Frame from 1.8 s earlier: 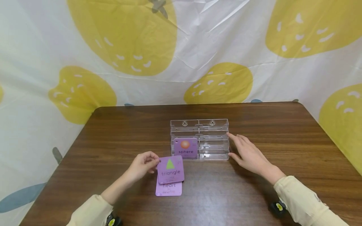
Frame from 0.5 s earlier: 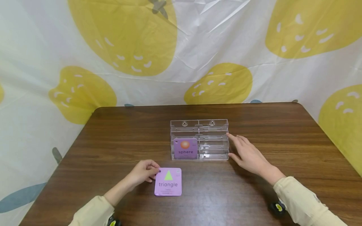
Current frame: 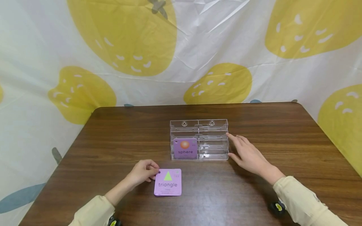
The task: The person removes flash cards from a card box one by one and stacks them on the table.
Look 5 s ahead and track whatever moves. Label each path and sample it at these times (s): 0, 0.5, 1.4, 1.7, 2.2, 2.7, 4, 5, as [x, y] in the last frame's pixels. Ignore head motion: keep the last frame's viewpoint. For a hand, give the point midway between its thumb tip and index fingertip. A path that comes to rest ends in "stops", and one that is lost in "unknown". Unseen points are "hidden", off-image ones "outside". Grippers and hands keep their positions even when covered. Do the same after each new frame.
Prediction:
left hand: [162, 166] [161, 166] [167, 153] [170, 146] [174, 140] [177, 139] [178, 140] [177, 138]

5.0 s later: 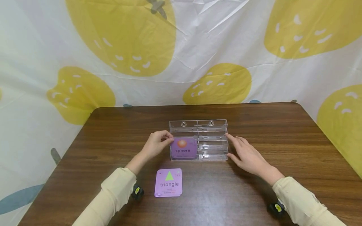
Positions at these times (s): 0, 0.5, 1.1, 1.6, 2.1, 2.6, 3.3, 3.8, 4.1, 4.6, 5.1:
purple sphere flash card: [183, 148] [182, 148] [182, 146] [181, 142] [175, 141] [172, 147] [166, 160] [166, 174] [166, 180] stops
left hand: [176, 138] [176, 137] [175, 135] [173, 132] [168, 132] [164, 136] [158, 149] [159, 161] [160, 165] [162, 167] [161, 168]

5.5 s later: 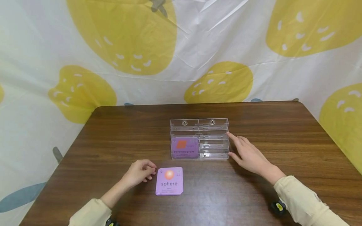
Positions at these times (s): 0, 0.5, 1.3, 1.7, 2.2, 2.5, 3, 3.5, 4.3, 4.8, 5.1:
purple parallelogram flash card: [184, 148] [184, 148] [184, 148] [184, 148] [184, 148] [184, 148] [182, 148] [183, 148] [182, 146] [179, 145] [174, 151]
left hand: [159, 166] [160, 159] [170, 152] [171, 147] [173, 141] [175, 140] [176, 139] [176, 141] [175, 139] [172, 140] [168, 144]

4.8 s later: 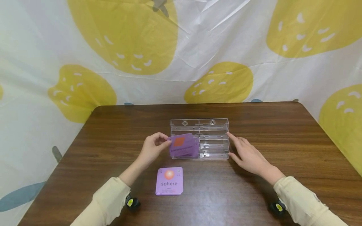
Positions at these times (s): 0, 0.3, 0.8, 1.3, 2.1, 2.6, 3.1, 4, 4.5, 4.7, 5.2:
purple parallelogram flash card: [182, 145] [176, 150] [172, 162] [169, 172] [169, 179] [169, 181] stops
left hand: [172, 140] [168, 144] [164, 154] [162, 162] [163, 167] [163, 167] [162, 168] [162, 166] [167, 152] [171, 149] [175, 144]

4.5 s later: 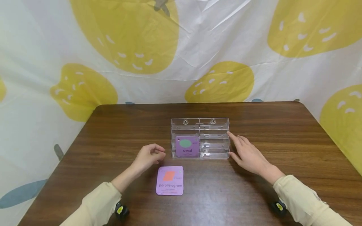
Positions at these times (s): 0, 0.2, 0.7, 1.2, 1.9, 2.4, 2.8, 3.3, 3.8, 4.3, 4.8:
left hand: [168, 151] [171, 148] [175, 143] [178, 139] [180, 138] [181, 140] [181, 140] [180, 138] [178, 136] stops

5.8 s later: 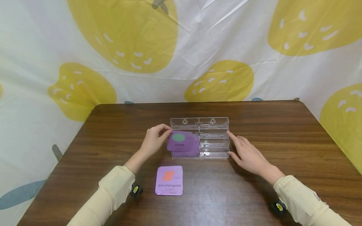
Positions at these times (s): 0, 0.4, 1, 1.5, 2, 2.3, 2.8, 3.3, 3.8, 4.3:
purple oval flash card: [180, 141] [177, 142] [174, 141] [170, 145] [170, 155] [169, 165] [168, 177] [169, 180] stops
left hand: [174, 130] [173, 129] [168, 129] [164, 132] [163, 141] [162, 149] [163, 161] [163, 164] stops

